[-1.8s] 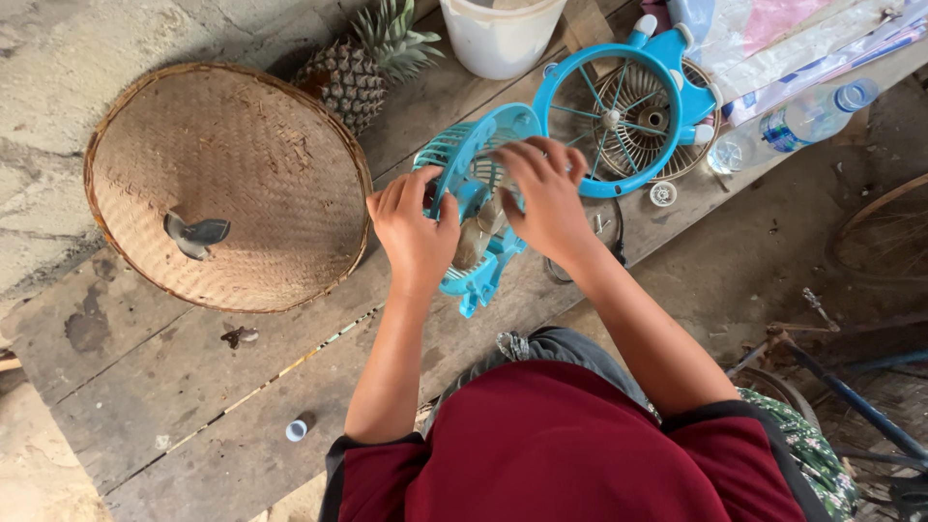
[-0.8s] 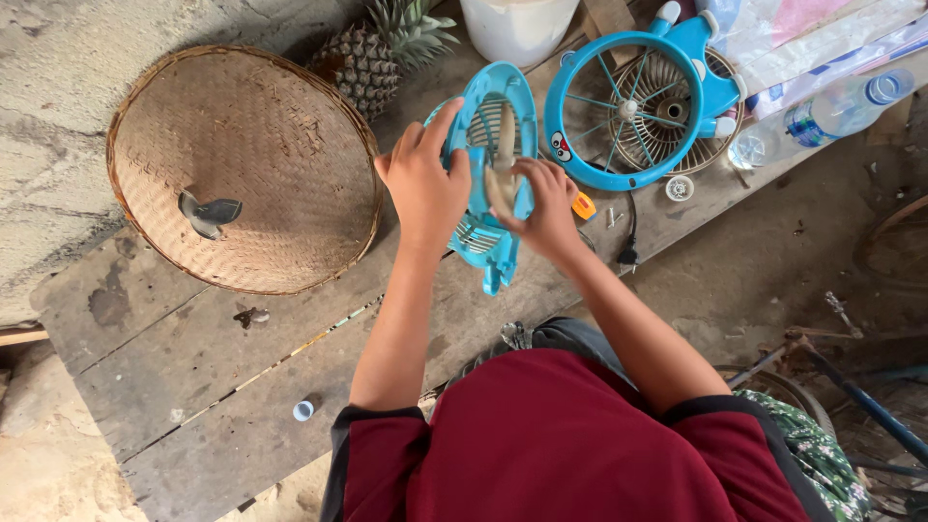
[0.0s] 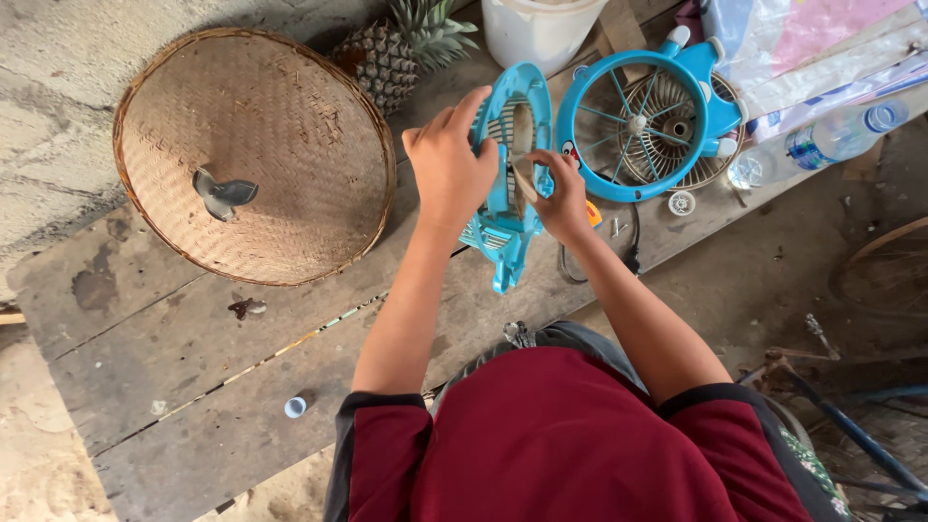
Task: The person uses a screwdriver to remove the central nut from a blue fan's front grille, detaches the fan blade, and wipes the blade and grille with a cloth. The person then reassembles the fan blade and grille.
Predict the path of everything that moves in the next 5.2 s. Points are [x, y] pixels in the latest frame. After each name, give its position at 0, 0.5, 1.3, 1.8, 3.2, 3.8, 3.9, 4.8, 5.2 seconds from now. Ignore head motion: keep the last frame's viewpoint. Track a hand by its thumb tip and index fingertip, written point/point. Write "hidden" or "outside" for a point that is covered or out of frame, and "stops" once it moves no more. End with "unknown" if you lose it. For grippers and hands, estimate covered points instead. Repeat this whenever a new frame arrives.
translucent beige fan blade: [522, 162] [527, 162] [536, 163] [540, 163] [527, 180] [531, 184] [528, 185] [501, 174] [508, 174]
left hand: [484, 141]/[486, 89] [487, 135]/[477, 87] [485, 136]/[476, 94] [480, 138]/[481, 92] [476, 142]/[487, 95] [462, 144]/[467, 111] [459, 142]/[461, 113] [483, 206]/[485, 179] [491, 212]/[484, 160]
right hand: [520, 186]/[531, 156] [526, 183]/[539, 154] [534, 184]/[544, 159] [536, 185]/[544, 160] [521, 178]/[532, 157] [528, 180]/[542, 177] [527, 182]/[543, 180] [514, 210]/[494, 178] [515, 207]/[498, 178]

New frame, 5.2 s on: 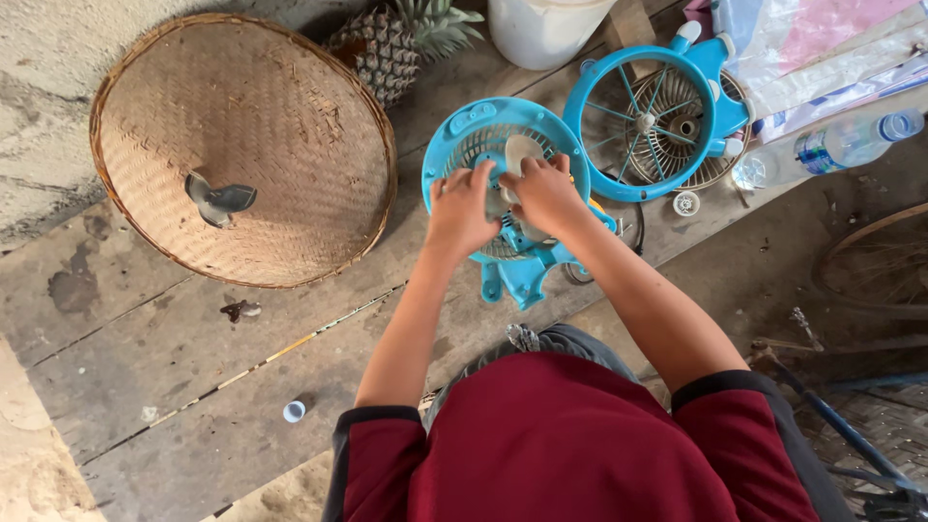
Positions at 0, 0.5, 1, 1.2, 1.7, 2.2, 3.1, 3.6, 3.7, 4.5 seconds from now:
left hand: [495, 220]/[490, 167] [507, 208]/[495, 158] [507, 215]/[494, 176] [506, 214]/[494, 178] [502, 221]/[492, 178] [509, 220]/[495, 181] [493, 230]/[470, 176] [494, 232]/[461, 183] [487, 228]/[453, 182] [480, 215]/[467, 189]
right hand: [518, 212]/[501, 182] [513, 216]/[507, 184] [511, 217]/[504, 181] [514, 217]/[502, 184] [513, 215]/[503, 184] [515, 219]/[501, 186] [543, 216]/[541, 173] [520, 219]/[502, 179] [518, 215]/[502, 181] [536, 202]/[523, 176]

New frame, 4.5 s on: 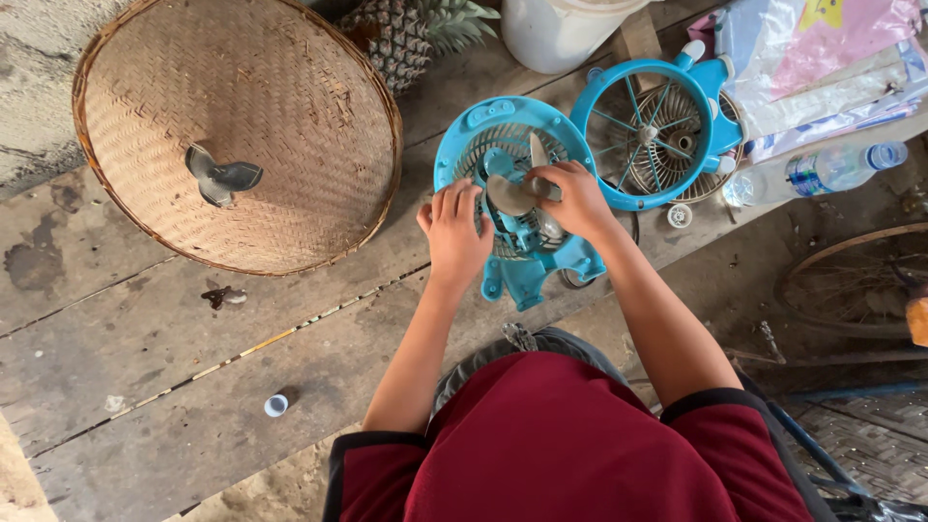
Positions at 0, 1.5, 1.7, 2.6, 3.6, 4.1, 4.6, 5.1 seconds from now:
blue fan rear grille housing: [513, 186] [543, 186] [540, 189] [533, 181] [518, 178] stops
translucent beige fan blade: [531, 186] [560, 186] [555, 188] [553, 193] [552, 195] [552, 190] [557, 184] [561, 177]
left hand: [484, 215]/[473, 187] [501, 166]/[495, 163] [501, 163]/[493, 161] [490, 169]/[483, 122] [506, 176]/[511, 163] [507, 179]/[508, 136] [529, 208]/[500, 116] [535, 202]/[507, 144]
right hand: [539, 207]/[529, 179] [555, 199]/[560, 175] [552, 199]/[556, 175] [553, 198]/[555, 176] [550, 194]/[552, 172] [550, 194]/[552, 173] [558, 190]/[556, 170] [562, 186]/[557, 171]

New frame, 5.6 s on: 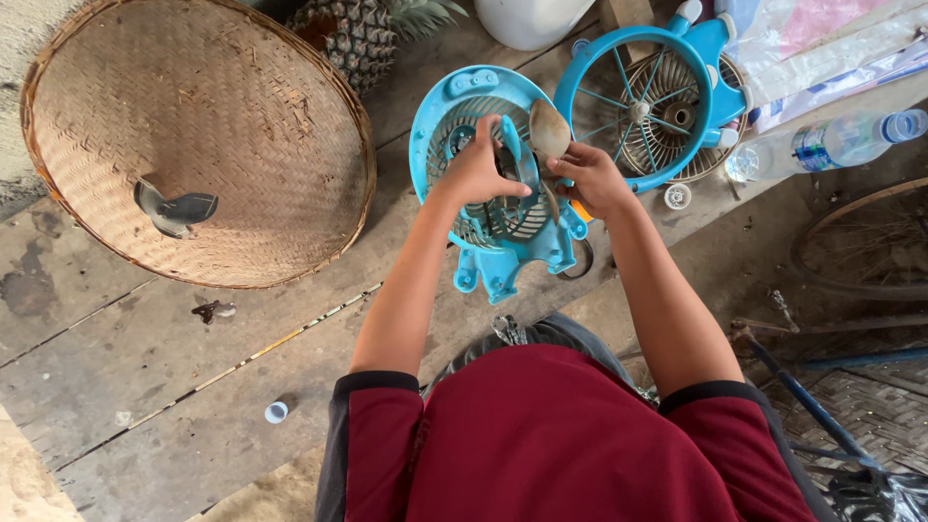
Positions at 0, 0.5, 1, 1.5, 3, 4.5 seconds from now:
left hand: [526, 195]/[494, 117] [524, 192]/[492, 116] [523, 185]/[485, 123] [521, 198]/[499, 143] [522, 200]/[502, 147] [507, 195]/[482, 155]

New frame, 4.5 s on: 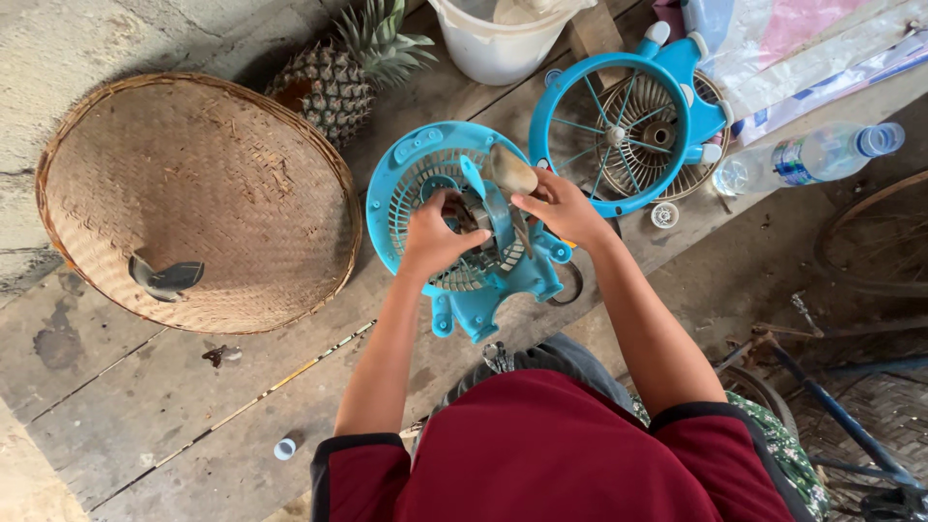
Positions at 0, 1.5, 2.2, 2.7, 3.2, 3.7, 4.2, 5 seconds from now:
translucent beige fan blade: [516, 188] [508, 195] [509, 193] [507, 193] [506, 194] [515, 191] [514, 191] [499, 199]
fan motor with blue bracket: [483, 212] [480, 215] [479, 216] [474, 214] [474, 211] [480, 212] [479, 217] [468, 224]
right hand: [516, 196]/[512, 179] [510, 203]/[517, 178] [507, 199]/[516, 193] [508, 197]/[514, 179] [502, 196]/[513, 190] [517, 198]/[519, 195] [517, 205]/[512, 187] [511, 218]/[511, 207]

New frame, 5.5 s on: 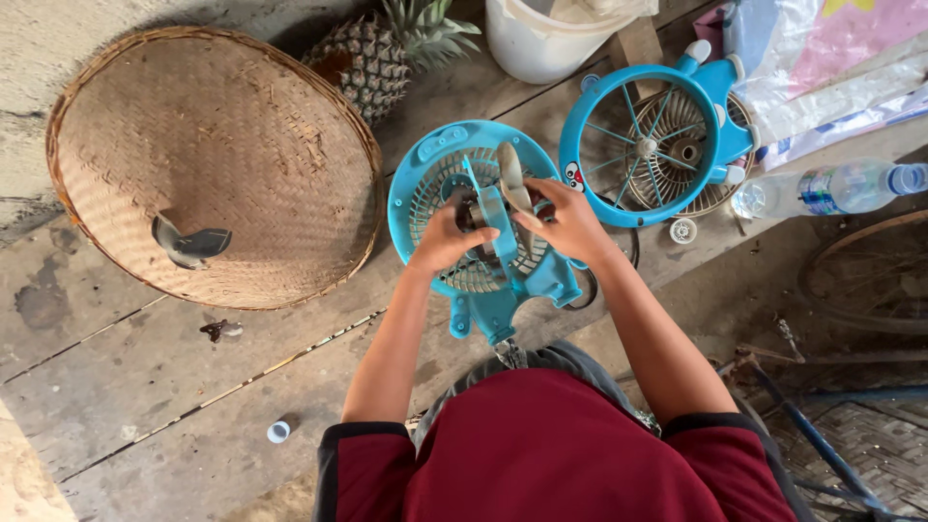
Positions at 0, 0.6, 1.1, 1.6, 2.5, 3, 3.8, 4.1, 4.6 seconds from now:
translucent beige fan blade: [516, 193] [522, 189] [522, 184] [528, 187] [532, 193] [531, 199] [524, 202] [526, 216] [524, 203]
left hand: [498, 235]/[482, 199] [505, 233]/[478, 196] [510, 235]/[484, 194] [510, 234]/[485, 197] [508, 243]/[481, 205] [507, 248]/[484, 203] [504, 258]/[489, 207] [501, 260]/[487, 210] [504, 253]/[485, 195]
right hand: [513, 221]/[521, 178] [522, 210]/[522, 178] [531, 212]/[532, 181] [530, 206]/[533, 193] [527, 205]/[534, 200] [527, 211]/[526, 195] [532, 204]/[531, 213] [529, 215]/[529, 207] [529, 203]/[527, 209]

